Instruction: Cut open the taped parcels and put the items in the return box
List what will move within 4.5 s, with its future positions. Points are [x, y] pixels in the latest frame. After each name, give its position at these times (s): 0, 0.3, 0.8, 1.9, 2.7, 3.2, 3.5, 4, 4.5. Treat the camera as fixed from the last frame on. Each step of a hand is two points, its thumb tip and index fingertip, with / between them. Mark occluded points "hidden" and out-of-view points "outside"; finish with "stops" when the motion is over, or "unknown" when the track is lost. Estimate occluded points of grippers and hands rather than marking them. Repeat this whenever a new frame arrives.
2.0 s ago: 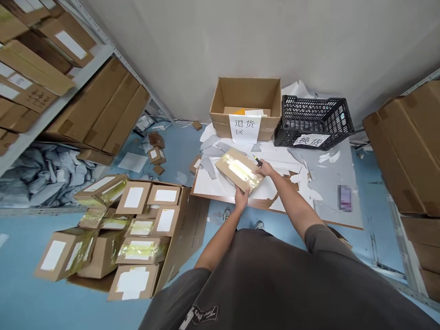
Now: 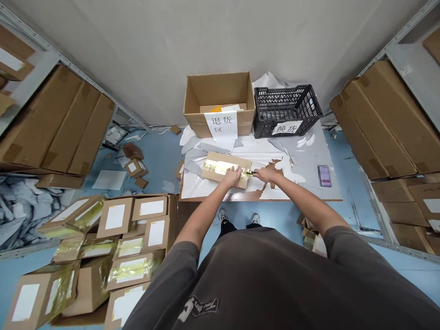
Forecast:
yellow and black utility knife: [253, 173] [254, 177] [263, 188] [257, 175] [259, 169] [268, 180] stops
left hand: [236, 188]/[242, 170] [237, 187]/[242, 171] [241, 181]/[242, 166] [239, 171]/[240, 165] [238, 171]/[239, 166] [238, 173]/[239, 165] [238, 174]/[239, 166] [219, 174]/[217, 159] [233, 179]/[217, 172]
right hand: [251, 177]/[256, 177] [251, 180]/[258, 182] [257, 181]/[262, 187] [257, 177]/[257, 174] [261, 172]/[261, 170] [271, 174]/[269, 180] [273, 175]/[273, 178] [239, 177]/[244, 170] [234, 152]/[241, 145]

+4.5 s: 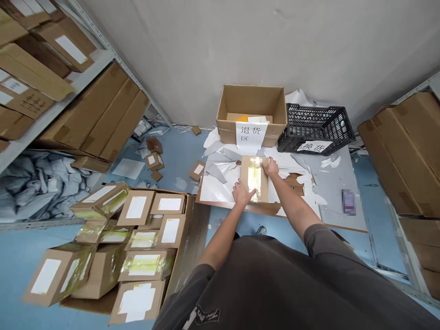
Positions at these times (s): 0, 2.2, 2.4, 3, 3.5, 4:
left hand: [255, 188]/[240, 179] [249, 189]/[243, 174] [248, 200]/[242, 178] [247, 206]/[241, 187] [246, 207]/[242, 191] [247, 205]/[243, 192]

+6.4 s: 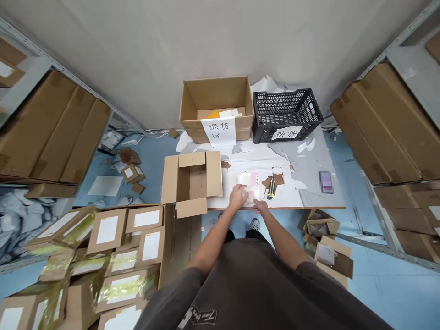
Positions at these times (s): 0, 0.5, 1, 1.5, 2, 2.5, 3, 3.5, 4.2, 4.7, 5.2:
white and pink illustrated book: [248, 186] [249, 185] [249, 185] [249, 185] [249, 185] [251, 186] [251, 180] [249, 174] [243, 168] [242, 173] [244, 167]

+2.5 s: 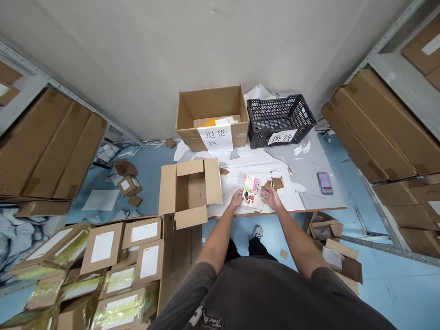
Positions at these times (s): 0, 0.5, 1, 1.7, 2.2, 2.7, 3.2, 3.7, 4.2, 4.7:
white and pink illustrated book: [251, 192] [250, 184] [248, 179] [242, 172] [242, 178] [243, 172] [243, 171] [250, 155] [233, 117] [227, 121]
left hand: [245, 199]/[244, 192] [241, 203]/[239, 188] [234, 205]/[233, 179] [242, 193]/[235, 169] [229, 198]/[232, 174] [252, 197]/[244, 172] [233, 193]/[231, 167] [244, 180]/[234, 154] [219, 123]/[213, 109] [215, 109]/[206, 100]
right hand: [269, 186]/[263, 187] [265, 192]/[260, 181] [264, 193]/[260, 176] [252, 195]/[251, 176] [257, 199]/[255, 182] [247, 198]/[246, 182] [261, 191]/[259, 177] [272, 172]/[270, 161] [241, 118]/[242, 113] [247, 109]/[248, 108]

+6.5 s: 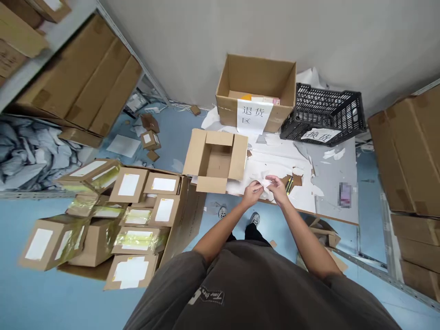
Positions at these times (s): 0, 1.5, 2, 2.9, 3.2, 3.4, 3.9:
taped cardboard parcel: [215, 160] [270, 160] [368, 255] [327, 268] [327, 268] [327, 268] hidden
translucent plastic wrap: [262, 186] [264, 167] [359, 256] [346, 275] [342, 281] [342, 281] hidden
left hand: [262, 189]/[266, 187] [245, 185]/[245, 187] [361, 273]/[361, 275] outside outside [404, 294]/[423, 284] [245, 220]/[241, 203]
right hand: [265, 185]/[264, 177] [272, 197]/[271, 194] [388, 319]/[386, 316] outside outside outside [280, 222]/[285, 204]

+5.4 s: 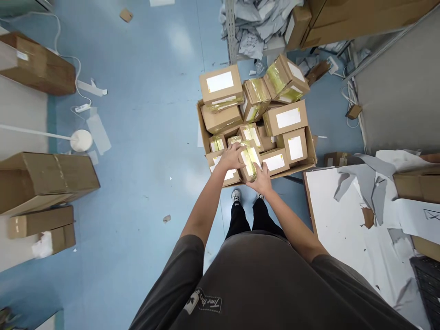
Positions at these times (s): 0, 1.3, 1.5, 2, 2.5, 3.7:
small yellow-taped parcel: [250, 162] [392, 269] [392, 277] [364, 250] [370, 254] [388, 264]
left hand: [244, 165]/[245, 146] [351, 235]/[400, 247] [357, 245]/[398, 257] [341, 233]/[368, 236] [335, 236]/[363, 232] [388, 249]/[389, 240]
right hand: [247, 181]/[253, 163] [350, 267]/[391, 264] [351, 274]/[388, 271] [343, 258]/[365, 251] [345, 251]/[362, 262] [396, 264]/[392, 257]

